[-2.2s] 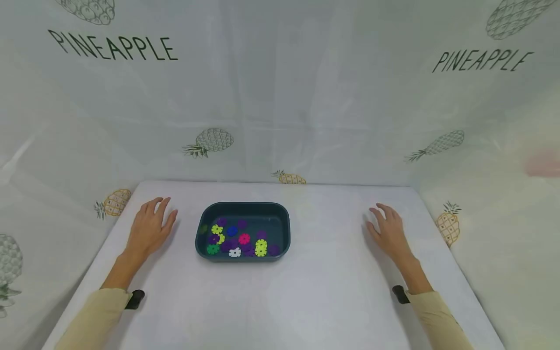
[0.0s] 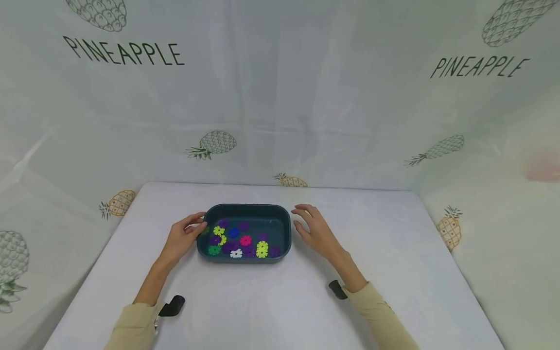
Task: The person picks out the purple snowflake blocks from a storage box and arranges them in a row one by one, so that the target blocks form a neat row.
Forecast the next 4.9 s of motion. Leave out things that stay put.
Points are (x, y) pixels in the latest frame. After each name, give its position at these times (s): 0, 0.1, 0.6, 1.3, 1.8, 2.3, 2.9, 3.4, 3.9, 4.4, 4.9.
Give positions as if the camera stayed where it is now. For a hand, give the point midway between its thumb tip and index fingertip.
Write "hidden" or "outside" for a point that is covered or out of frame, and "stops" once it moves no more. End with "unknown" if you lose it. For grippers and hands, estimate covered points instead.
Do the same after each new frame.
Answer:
purple snowflake block: (263, 238) (263, 238) (263, 238) hidden hidden hidden (260, 240) (259, 232) (263, 220) (285, 206) (300, 209)
right hand: (295, 219) (291, 220) (269, 225) (256, 238) (257, 241) (257, 242) (254, 247) (256, 234) (262, 222) (286, 207) (302, 208)

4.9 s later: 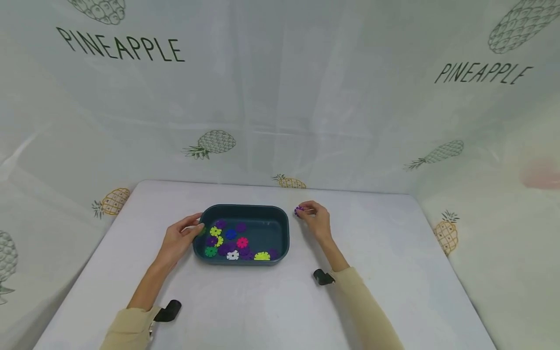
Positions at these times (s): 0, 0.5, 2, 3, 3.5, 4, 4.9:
purple snowflake block: (243, 251) (243, 251) (243, 251) (243, 251) (243, 251) (244, 246) (254, 224)
right hand: (301, 210) (302, 213) (261, 220) (240, 246) (243, 250) (242, 250) (252, 227)

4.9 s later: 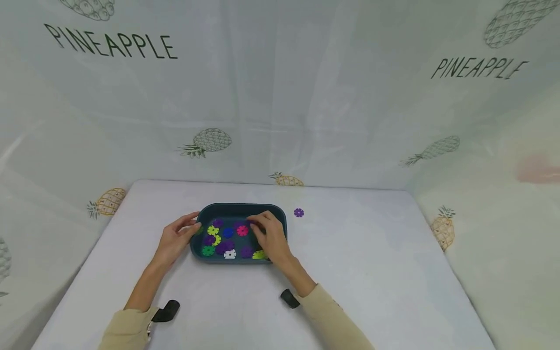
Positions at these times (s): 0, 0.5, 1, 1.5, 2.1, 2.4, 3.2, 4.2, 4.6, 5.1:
purple snowflake block: (251, 223) (271, 210) (288, 204) (306, 206) (310, 211) (310, 212) hidden (311, 213) stops
right hand: (249, 225) (269, 211) (291, 204) (309, 207) (312, 211) (315, 213) (300, 208) (252, 236) (242, 245) (242, 253)

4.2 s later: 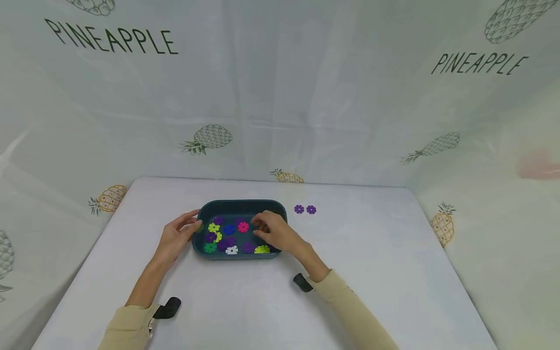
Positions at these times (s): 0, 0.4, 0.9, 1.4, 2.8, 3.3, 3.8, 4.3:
purple snowflake block: (248, 248) (248, 248) (248, 246) (251, 233) (293, 204) (313, 203) (323, 208) (323, 208)
right hand: (253, 232) (243, 241) (243, 249) (245, 235) (295, 203) (316, 203) (327, 208) (328, 208)

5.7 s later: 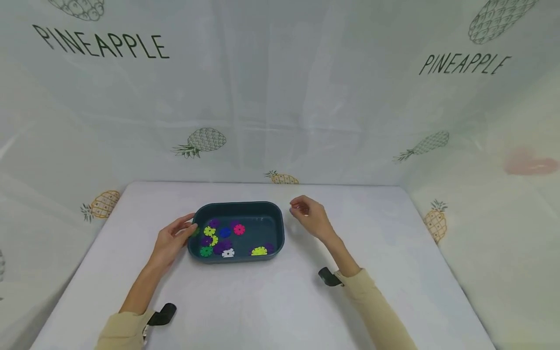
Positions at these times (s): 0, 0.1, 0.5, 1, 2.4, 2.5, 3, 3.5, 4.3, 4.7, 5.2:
purple snowflake block: (270, 249) (270, 249) (270, 249) (270, 249) (264, 227) (263, 226) (271, 214) (295, 203) (326, 204) (332, 208) (331, 209)
right hand: (292, 209) (286, 212) (266, 228) (259, 243) (261, 235) (261, 232) (271, 216) (298, 204) (331, 206) (338, 209) (336, 209)

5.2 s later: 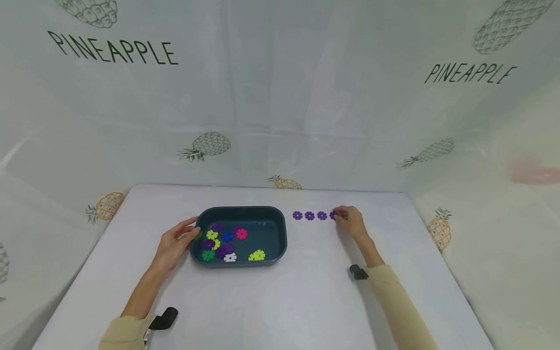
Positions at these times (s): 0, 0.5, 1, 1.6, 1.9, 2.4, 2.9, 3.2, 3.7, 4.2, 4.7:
yellow snowflake block: (259, 255) (259, 255) (259, 255) (259, 255) (259, 255) (259, 255) (251, 248) (247, 251) stops
yellow snowflake block: (254, 257) (254, 257) (254, 257) (254, 257) (254, 257) (254, 257) (256, 253) (258, 251) (261, 242) hidden hidden
right hand: (339, 215) (328, 213) (294, 213) (264, 230) (257, 241) (253, 259) (251, 254) (250, 257) (254, 247) (256, 244) (255, 242)

